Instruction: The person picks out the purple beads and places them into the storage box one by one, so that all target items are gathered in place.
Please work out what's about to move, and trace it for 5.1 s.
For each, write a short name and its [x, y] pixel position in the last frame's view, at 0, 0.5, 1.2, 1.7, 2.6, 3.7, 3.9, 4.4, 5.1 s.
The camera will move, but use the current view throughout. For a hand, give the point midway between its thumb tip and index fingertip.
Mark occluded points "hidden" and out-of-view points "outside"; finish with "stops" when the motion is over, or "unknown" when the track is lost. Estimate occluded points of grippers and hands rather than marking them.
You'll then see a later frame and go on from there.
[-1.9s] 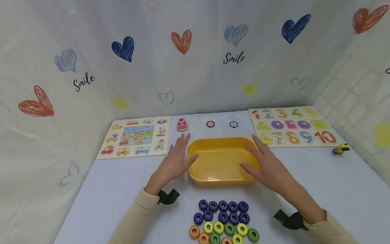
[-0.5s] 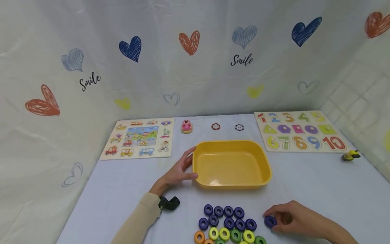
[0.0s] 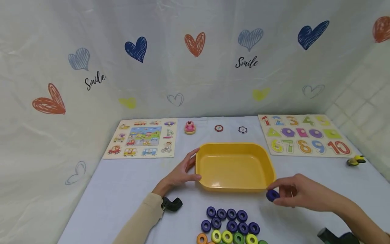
purple ring bead: [272, 196] [229, 164] [208, 157] stops
purple ring bead: [254, 228] [254, 228] [254, 228] [254, 228] [254, 228] [278, 224] [279, 222] [275, 212] [231, 168]
right hand: [277, 197] [233, 167] [213, 160] [216, 156] [258, 229] [283, 224] [284, 222] [281, 213] [235, 171]

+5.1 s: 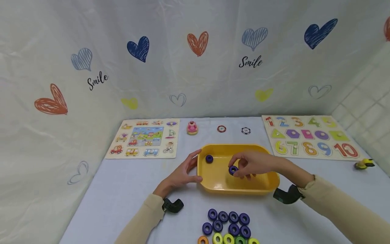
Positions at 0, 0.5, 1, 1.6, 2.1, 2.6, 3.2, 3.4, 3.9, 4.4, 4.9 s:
purple ring bead: [233, 170] [213, 168] [208, 165] stops
purple ring bead: [244, 219] [244, 219] [244, 219] [244, 219] [244, 219] [244, 219] [263, 225] [270, 227] [271, 219] [245, 181] [224, 171]
right hand: [238, 173] [216, 170] [212, 166] [216, 162] [232, 189] [247, 222] [268, 227] [275, 230] [275, 221] [250, 184] [228, 174]

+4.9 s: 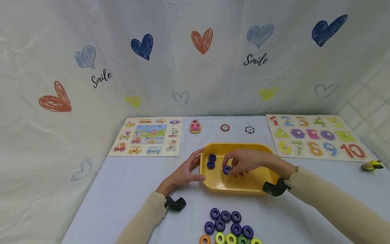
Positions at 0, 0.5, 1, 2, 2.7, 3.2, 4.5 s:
purple ring bead: [227, 170] [215, 173] [212, 172] [209, 171] stops
purple ring bead: [248, 232] [248, 232] [248, 232] [248, 232] [247, 230] [252, 224] [258, 192]
right hand: [232, 173] [219, 175] [217, 172] [224, 183] [253, 233] [255, 225] [264, 195]

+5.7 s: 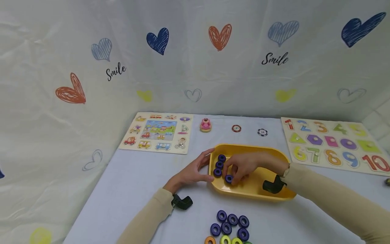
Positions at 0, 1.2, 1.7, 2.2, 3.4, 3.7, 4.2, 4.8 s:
purple ring bead: [230, 179] [220, 181] stops
purple ring bead: [244, 222] [244, 222] [244, 222] [244, 222] [257, 224] [271, 228] [273, 229] [274, 210]
right hand: [234, 181] [231, 182] [236, 180] [245, 202] [261, 229] [276, 231] [279, 233] [279, 211]

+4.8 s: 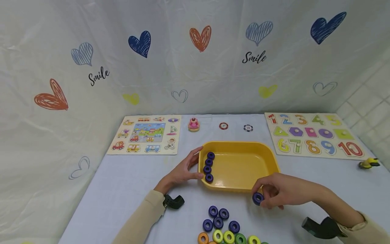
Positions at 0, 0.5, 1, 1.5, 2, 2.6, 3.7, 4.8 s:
purple ring bead: [258, 199] [243, 175] [230, 158] [223, 159] [219, 157] stops
purple ring bead: [234, 227] [234, 227] [234, 227] [234, 227] [234, 227] [234, 227] [234, 227] [248, 215]
right hand: [263, 200] [247, 177] [234, 161] [227, 162] [223, 158] [223, 156] [232, 222] [252, 218]

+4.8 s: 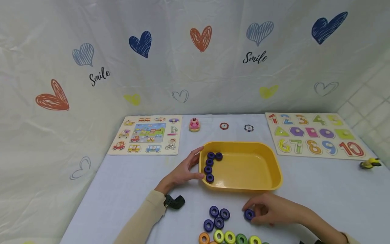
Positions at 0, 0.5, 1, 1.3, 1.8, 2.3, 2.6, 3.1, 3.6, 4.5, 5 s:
purple ring bead: [249, 215] [250, 216] [247, 188] [241, 172] [233, 157] [229, 157] stops
right hand: [253, 219] [255, 219] [252, 192] [246, 175] [237, 159] [233, 159] [232, 159] [232, 157] [230, 160] [227, 218] [233, 221]

